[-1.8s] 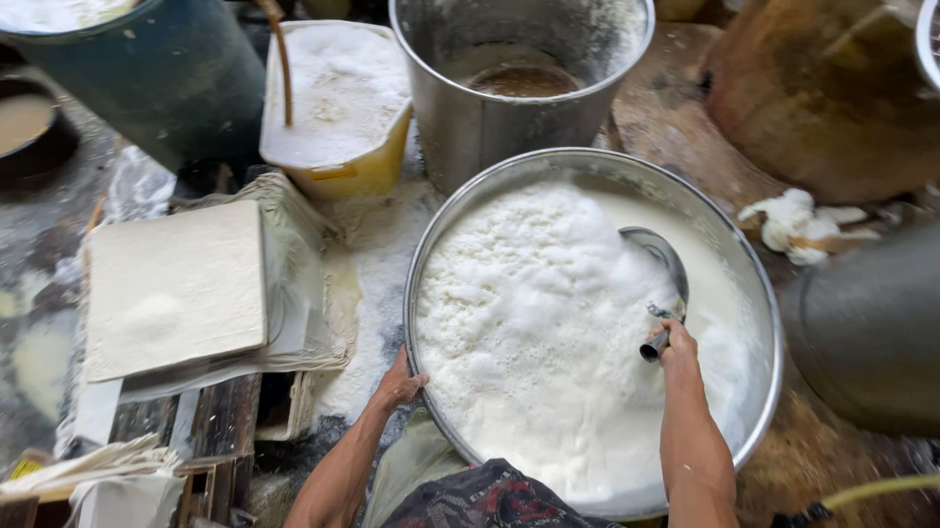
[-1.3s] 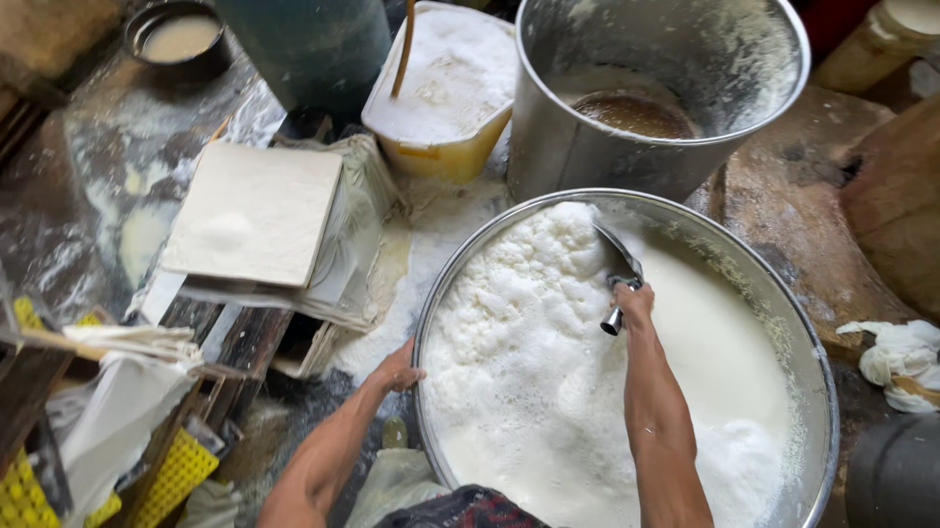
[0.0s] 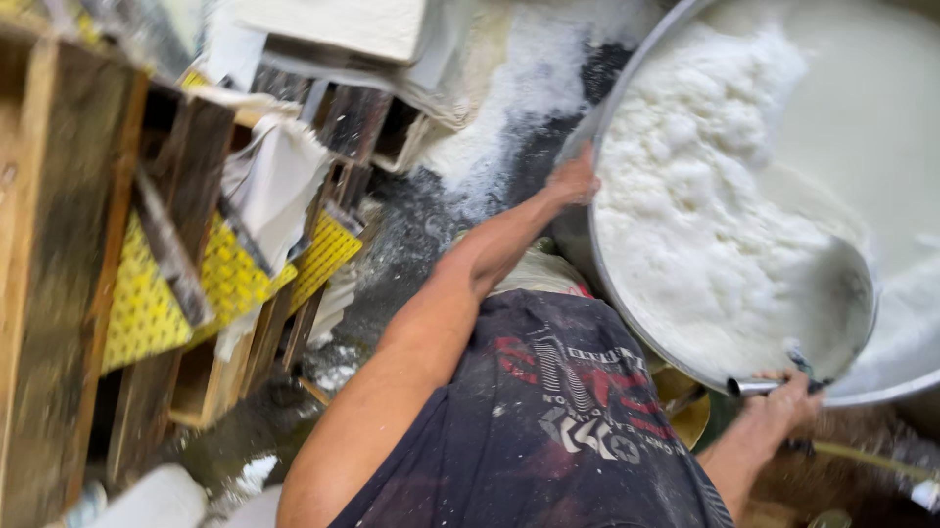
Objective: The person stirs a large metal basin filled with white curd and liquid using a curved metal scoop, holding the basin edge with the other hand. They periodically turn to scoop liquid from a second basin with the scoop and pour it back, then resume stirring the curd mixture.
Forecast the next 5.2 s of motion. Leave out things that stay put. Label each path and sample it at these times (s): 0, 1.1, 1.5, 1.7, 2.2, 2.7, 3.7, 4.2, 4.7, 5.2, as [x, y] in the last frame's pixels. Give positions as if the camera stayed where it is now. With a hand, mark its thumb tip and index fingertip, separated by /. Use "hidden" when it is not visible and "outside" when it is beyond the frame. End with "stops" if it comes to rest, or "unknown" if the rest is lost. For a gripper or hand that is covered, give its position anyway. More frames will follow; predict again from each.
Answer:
round metal scoop with tube handle: [830, 320] [868, 70] [783, 104] [793, 147] [805, 281] [815, 267] [757, 84] [777, 189] [784, 304] [809, 215]
left hand: [602, 178]/[584, 131] [564, 177]/[550, 131] [569, 175]/[551, 128] [574, 172]/[558, 129] [586, 172]/[570, 122] [585, 171]/[568, 124] [569, 170]/[545, 127] [584, 164]/[566, 124] [585, 168]/[572, 122] [577, 167]/[570, 124]
right hand: [793, 368]/[825, 371] [855, 97]/[857, 99] [771, 143]/[836, 117] [778, 186]/[839, 166] [774, 319]/[802, 319] [754, 298]/[743, 306] [746, 126]/[814, 89] [757, 233]/[824, 217] [733, 338]/[760, 341] [756, 244]/[746, 250]

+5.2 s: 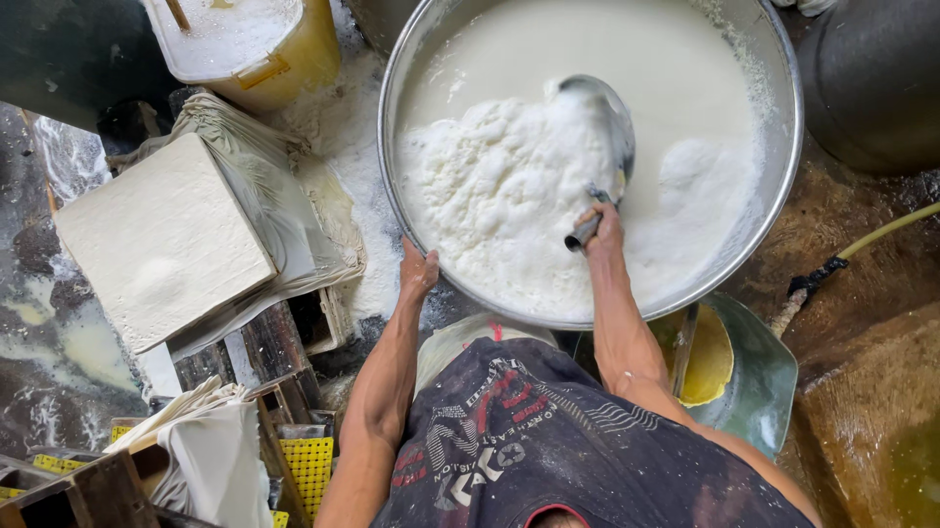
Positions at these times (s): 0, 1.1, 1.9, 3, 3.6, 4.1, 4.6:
round metal scoop with tube handle: [604, 145] [536, 116] [657, 198] [490, 60] [572, 134] [650, 193] [599, 167]
right hand: [594, 190]/[593, 200] [551, 142]/[569, 91] [658, 249]/[685, 229] [522, 93]/[524, 68] [587, 162]/[601, 115] [655, 229]/[679, 206] [604, 210]/[614, 202]

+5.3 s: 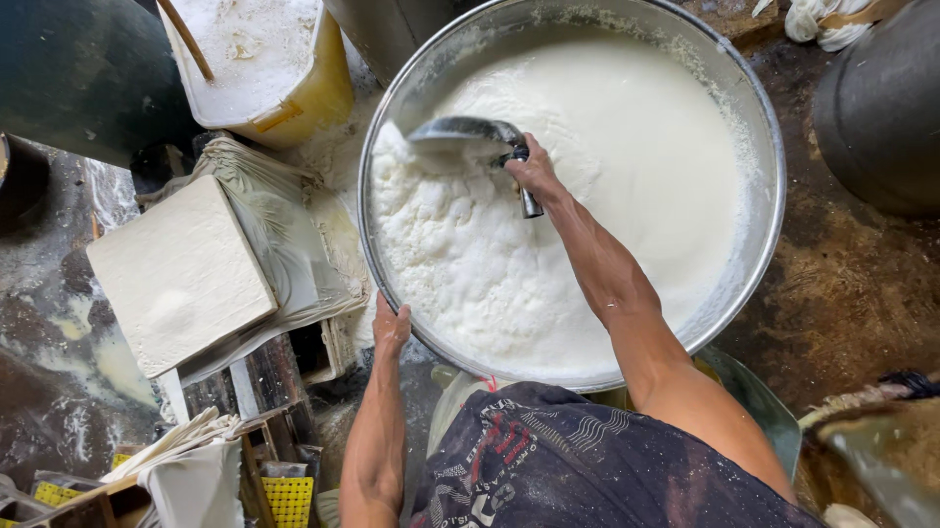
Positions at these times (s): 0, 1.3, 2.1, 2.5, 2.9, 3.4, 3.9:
round metal scoop with tube handle: [473, 138] [595, 290] outside outside outside outside outside
left hand: [407, 304]/[383, 279] [430, 290]/[429, 296] [522, 437]/[539, 409] outside outside [567, 477]/[584, 457] [526, 326]/[532, 299]
right hand: [505, 157]/[511, 126] [585, 310]/[626, 286] outside outside outside outside outside

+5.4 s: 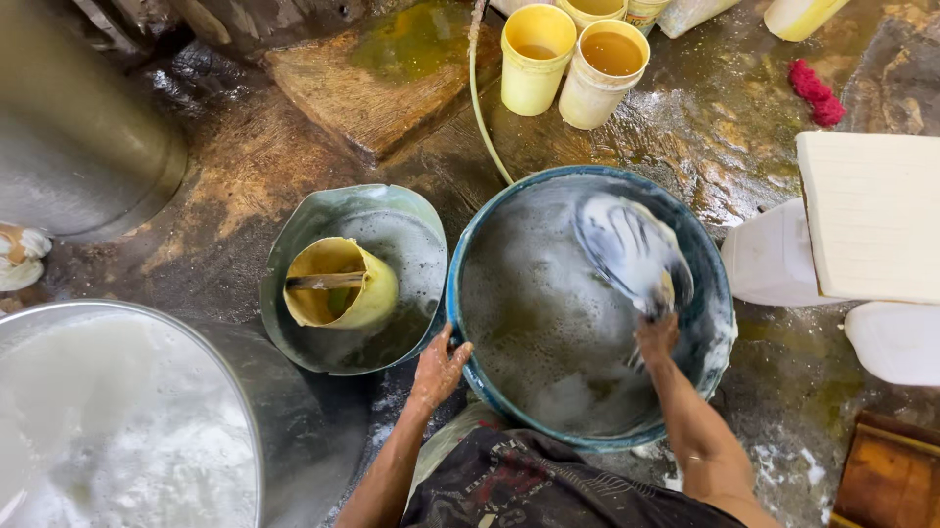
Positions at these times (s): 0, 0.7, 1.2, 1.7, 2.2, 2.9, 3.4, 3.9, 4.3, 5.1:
round metal scoop with tube handle: [633, 257] [580, 268] [500, 251] [320, 339] [249, 311] [629, 260] [577, 271] [512, 232] [371, 280] [83, 293]
left hand: [464, 347]/[445, 324] [440, 352]/[418, 332] [312, 405]/[282, 404] [275, 465]/[252, 468] [283, 442]/[269, 443] [481, 329]/[463, 305] [445, 337]/[427, 318] [313, 413]/[287, 413] outside outside
right hand: [643, 306]/[643, 312] [578, 328]/[587, 334] [552, 312]/[556, 323] [398, 358]/[412, 361] [350, 342]/[344, 333] [634, 311]/[634, 312] [569, 324]/[574, 328] [551, 296]/[559, 306] [431, 323]/[438, 330] [175, 288]/[169, 271]

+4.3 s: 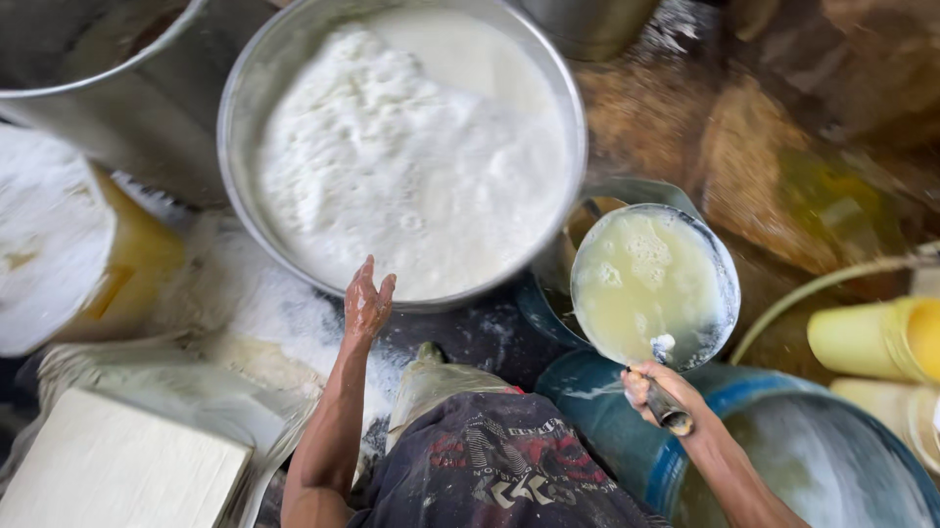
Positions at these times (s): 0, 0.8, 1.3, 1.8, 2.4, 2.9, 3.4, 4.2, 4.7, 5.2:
round metal scoop with tube handle: [655, 290] [558, 55] [393, 56] [300, 102] [391, 140] [507, 132] [457, 104] [311, 119] [381, 157] [486, 157]
left hand: [392, 277]/[367, 254] [380, 304]/[345, 308] [377, 315]/[329, 322] [375, 319]/[330, 328] [370, 293]/[326, 303] [374, 293]/[322, 304] [375, 301]/[325, 311] [374, 307]/[321, 322] [377, 295]/[325, 310] [383, 291]/[330, 304]
right hand: [635, 365]/[630, 374] [587, 124]/[597, 111] [417, 85]/[422, 90] [326, 108]/[329, 79] [421, 153]/[416, 108] [534, 165]/[537, 148] [478, 148]/[483, 157] [328, 129]/[329, 106] [409, 169]/[401, 123] [521, 193]/[535, 153]

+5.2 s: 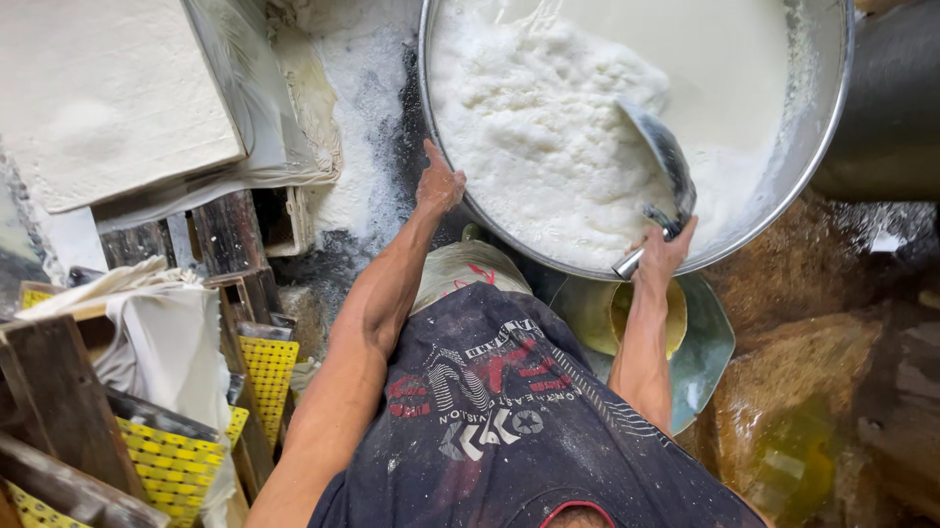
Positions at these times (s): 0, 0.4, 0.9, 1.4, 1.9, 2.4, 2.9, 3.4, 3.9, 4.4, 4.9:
round metal scoop with tube handle: [661, 166] [677, 144] [663, 0] outside [611, 75] [672, 171] [677, 91] outside [555, 24] [620, 110] [683, 166]
left hand: [465, 169]/[416, 130] [460, 173]/[415, 135] [447, 175]/[402, 138] [449, 178]/[402, 144] [462, 170]/[414, 132] [471, 171]/[422, 133] [464, 170]/[417, 133] [451, 181]/[403, 149] [454, 178]/[408, 146] [470, 167]/[420, 132] [475, 168]/[431, 133]
right hand: [647, 226]/[696, 209] [641, 207]/[634, 216] [637, 39]/[629, 54] [569, 11]/outside [605, 104]/[662, 61] [654, 235]/[699, 217] [651, 155]/[646, 167] [619, 16]/[622, 9] [566, 56]/[603, 0] [622, 145]/[665, 108] [665, 227]/[661, 234]

